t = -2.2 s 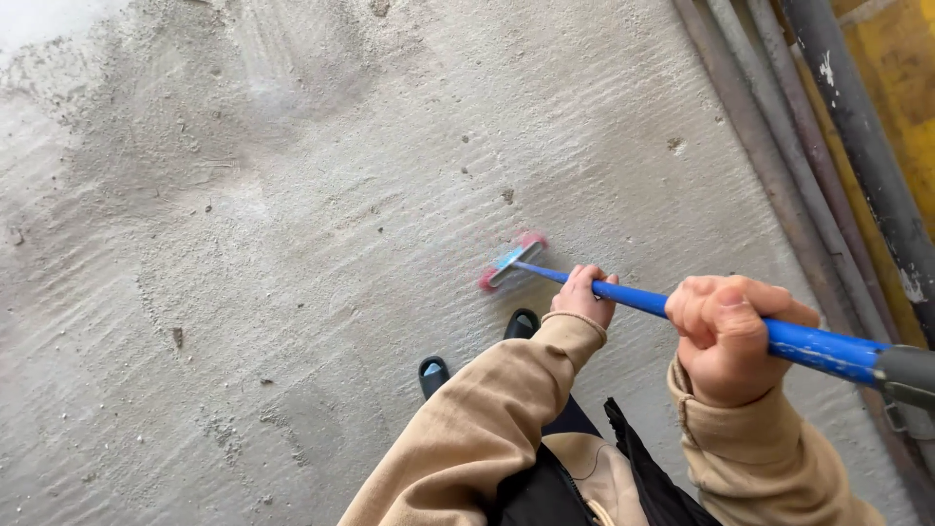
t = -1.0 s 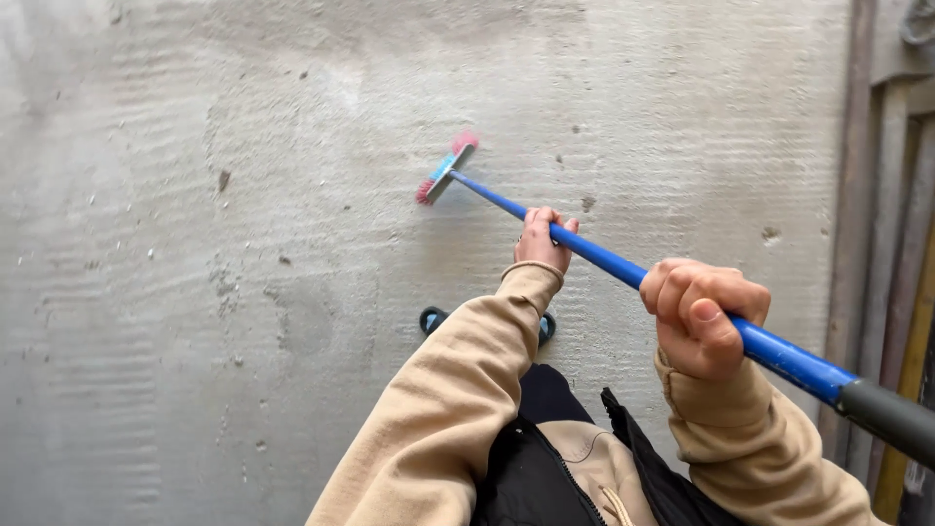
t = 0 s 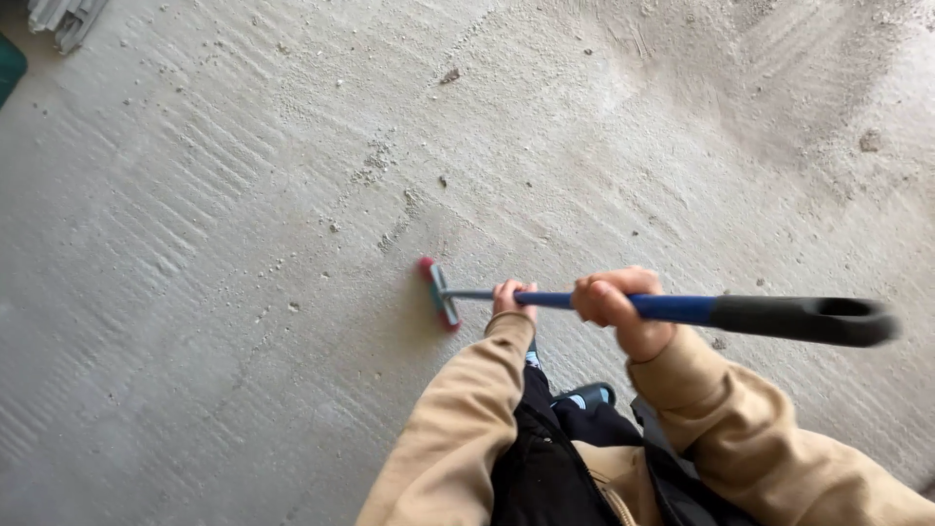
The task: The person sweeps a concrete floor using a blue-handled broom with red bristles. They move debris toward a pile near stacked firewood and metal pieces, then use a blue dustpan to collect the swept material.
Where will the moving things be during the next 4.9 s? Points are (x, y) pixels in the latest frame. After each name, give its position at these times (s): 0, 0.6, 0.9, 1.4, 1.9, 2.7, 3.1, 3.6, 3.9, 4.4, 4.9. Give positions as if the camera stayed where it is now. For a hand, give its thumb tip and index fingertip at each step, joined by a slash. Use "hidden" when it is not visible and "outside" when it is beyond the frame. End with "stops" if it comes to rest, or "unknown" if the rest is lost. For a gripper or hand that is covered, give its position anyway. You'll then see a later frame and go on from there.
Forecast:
blue-handled broom with red bristles: (552, 300) (574, 216) (508, 214) (588, 47) (460, 140) (414, 56) (442, 4) (378, 4) outside outside (320, 47)
left hand: (539, 289)/(527, 296) (567, 216)/(560, 226) (491, 233)/(488, 242) (582, 84)/(577, 92) (458, 174)/(450, 183) (428, 109)/(426, 110) (475, 45)/(465, 57) (398, 65)/(396, 73) (413, 60)/(400, 64) outside (362, 119)/(353, 120)
right hand: (593, 285)/(609, 328) (641, 157)/(677, 210) (533, 137)/(566, 175) outside (448, 40)/(483, 69) outside outside outside outside outside outside

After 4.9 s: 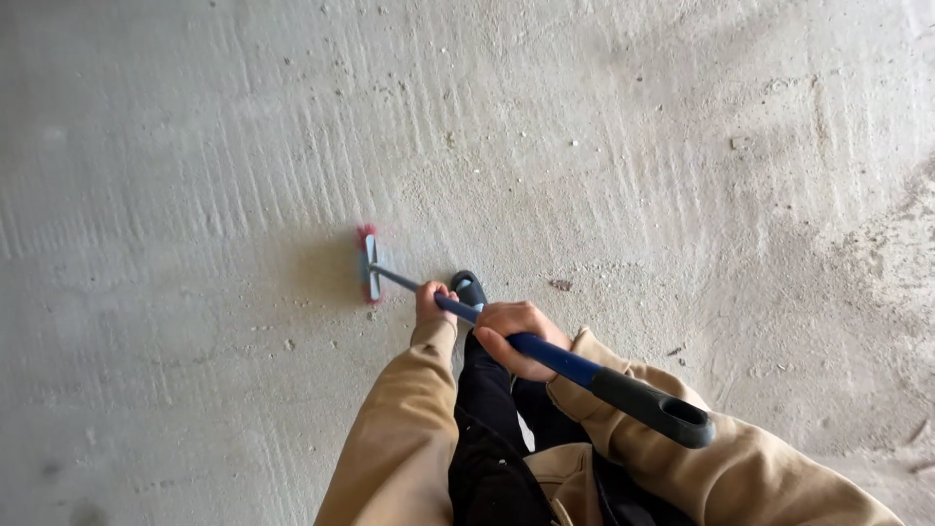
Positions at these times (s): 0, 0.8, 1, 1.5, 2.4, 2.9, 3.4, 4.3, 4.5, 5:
blue-handled broom with red bristles: (463, 311) (444, 234) (395, 240) (508, 182) (497, 89) (384, 95) (436, 21) outside outside outside
left hand: (459, 295)/(451, 297) (445, 234)/(443, 231) (406, 243)/(399, 245) (548, 195)/(539, 197) (533, 125)/(515, 128) (407, 139)/(392, 140) (488, 70)/(466, 72) (476, 56)/(461, 49) (505, 29)/(489, 22) outside
right hand: (480, 330)/(503, 358) (442, 210)/(467, 255) (368, 210)/(392, 243) (432, 140)/(468, 203) outside/(483, 29) outside/(378, 16) outside outside outside outside

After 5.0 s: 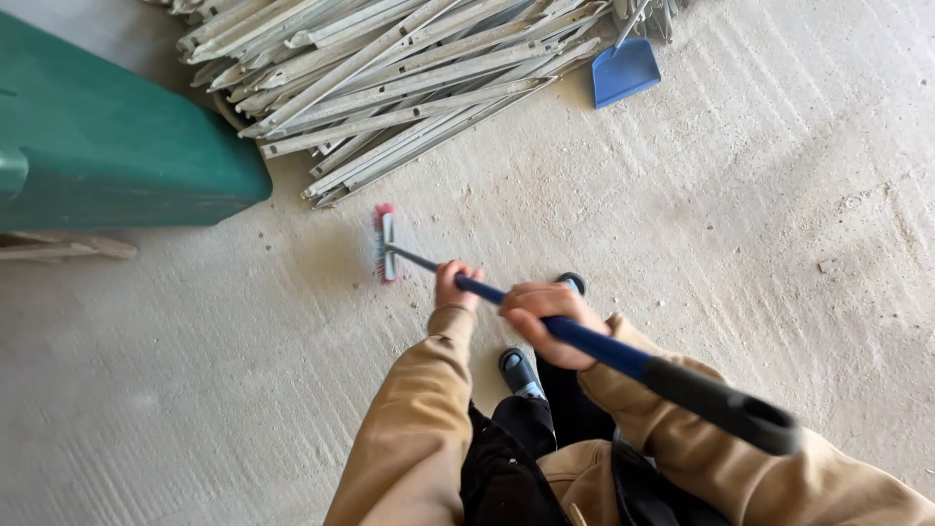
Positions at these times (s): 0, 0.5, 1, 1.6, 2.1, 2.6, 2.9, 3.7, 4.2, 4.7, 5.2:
blue-handled broom with red bristles: (486, 292) (579, 198) (589, 192) (693, 161) (682, 161) (765, 129) (884, 30) outside (909, 1) outside outside
blue dustpan with white handle: (624, 70) (624, 70) (624, 70) (624, 70) (624, 70) (624, 70) (624, 70) (619, 75) (609, 91) (521, 162) (476, 170)
left hand: (483, 274)/(470, 276) (571, 208)/(562, 207) (565, 203)/(555, 203) (676, 207)/(660, 201) (644, 206)/(634, 196) (718, 168)/(738, 158) (635, 91)/(642, 77) (612, 40)/(616, 33) (550, 77)/(550, 72) (467, 153)/(463, 150) (430, 181)/(425, 179)
right hand: (509, 309)/(522, 335) (619, 168)/(643, 214) (675, 145)/(690, 196) (790, 44)/(775, 129) (842, 20)/(792, 101) (848, 71)/(808, 109) outside/(902, 77) outside outside outside/(912, 31) outside/(864, 3)

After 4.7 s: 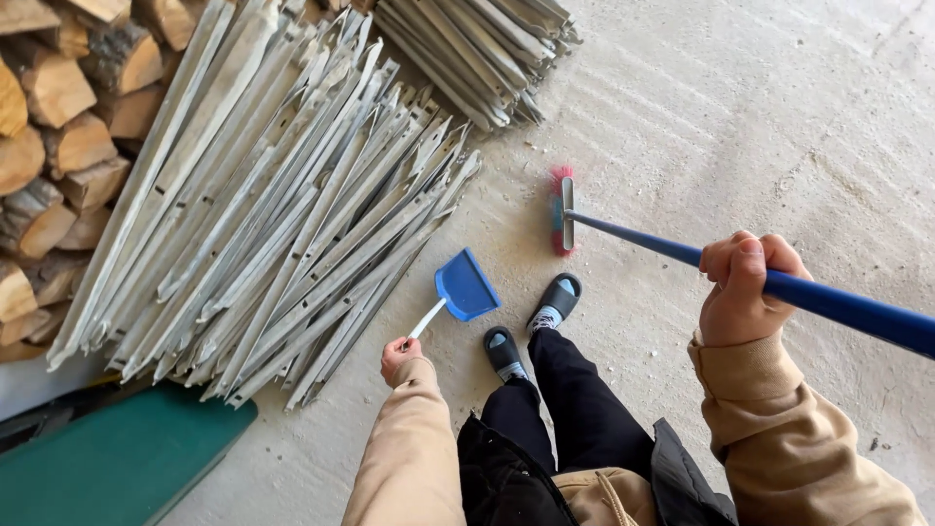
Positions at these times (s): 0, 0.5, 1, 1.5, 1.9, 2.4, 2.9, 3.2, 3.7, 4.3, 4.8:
blue-handled broom with red bristles: (657, 245) (583, 280) (544, 283) (572, 264) (639, 212) (734, 215) (714, 199) (754, 193) (769, 180) (704, 201) (724, 157)
blue dustpan with white handle: (465, 286) (428, 308) (425, 302) (424, 292) stops
left hand: (410, 341)/(405, 339) (390, 374)/(385, 372) (387, 379)/(368, 372) (552, 297)/(531, 264) (630, 211)/(609, 216) (711, 221)/(684, 219) (681, 207)/(661, 201) (720, 199)/(698, 195) (740, 199)/(719, 187) (659, 232)/(643, 221) (675, 190)/(666, 180)
right hand: (750, 239)/(749, 286) (682, 272)/(689, 320) (639, 268)/(655, 310) (614, 243)/(627, 290) (712, 173)/(716, 224) (886, 189)/(866, 250) (842, 144)/(802, 202) (914, 165)/(866, 225) (912, 114)/(869, 186) (848, 128)/(820, 183) (863, 74)/(834, 130)

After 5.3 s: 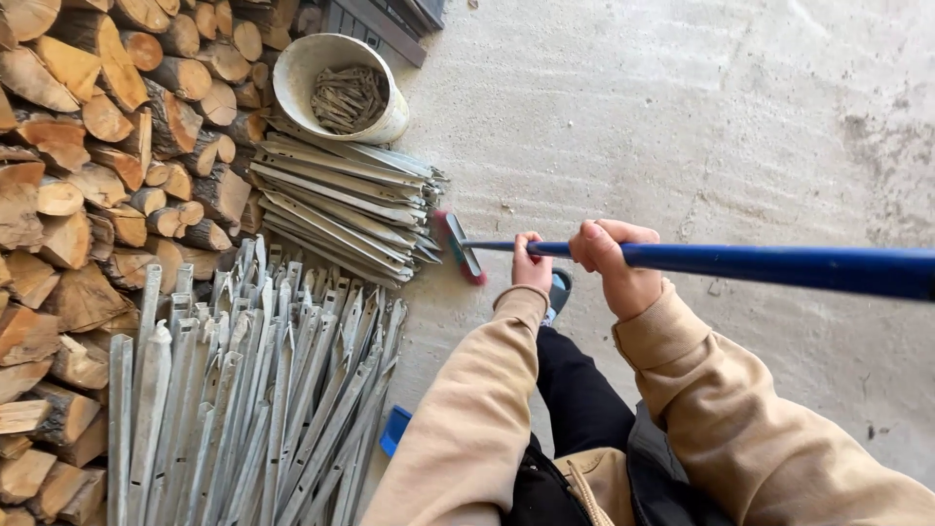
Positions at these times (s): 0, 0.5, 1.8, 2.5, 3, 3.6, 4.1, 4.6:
blue-handled broom with red bristles: (558, 250) (593, 214) (659, 188) (538, 133) (488, 41) outside outside outside
left hand: (546, 248)/(541, 243) (583, 226)/(573, 215) (637, 203)/(630, 190) (542, 155)/(528, 151) (505, 82)/(497, 89) (564, 24)/(546, 19) outside outside
right hand: (584, 219)/(594, 272) (651, 170)/(642, 230) (747, 147)/(737, 211) (558, 56)/(588, 117) outside outside outside outside

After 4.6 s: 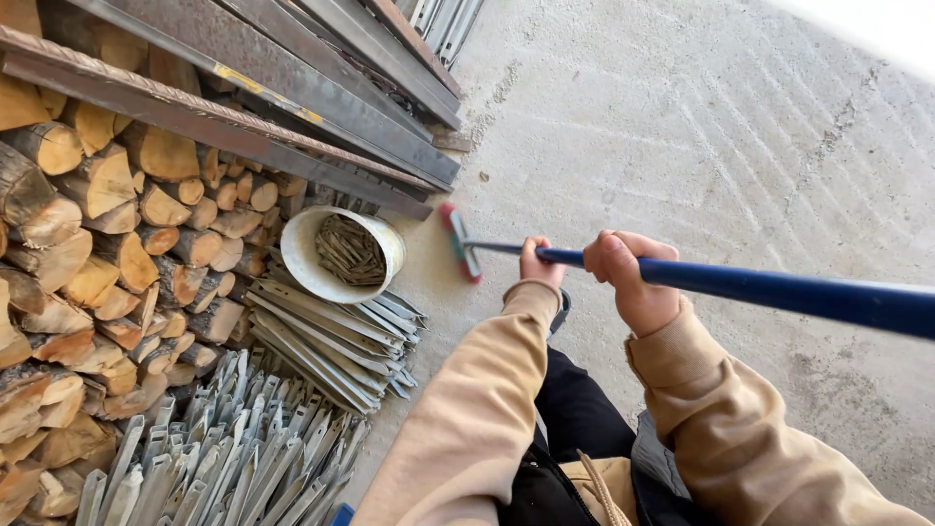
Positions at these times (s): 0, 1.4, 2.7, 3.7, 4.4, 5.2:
blue-handled broom with red bristles: (567, 257) (572, 237) (562, 98) outside outside outside
left hand: (565, 255)/(548, 253) (569, 234)/(556, 231) (588, 132)/(573, 121) (590, 26)/(573, 34) outside outside
right hand: (603, 229)/(605, 283) (619, 205)/(620, 262) outside/(584, 58) outside outside outside

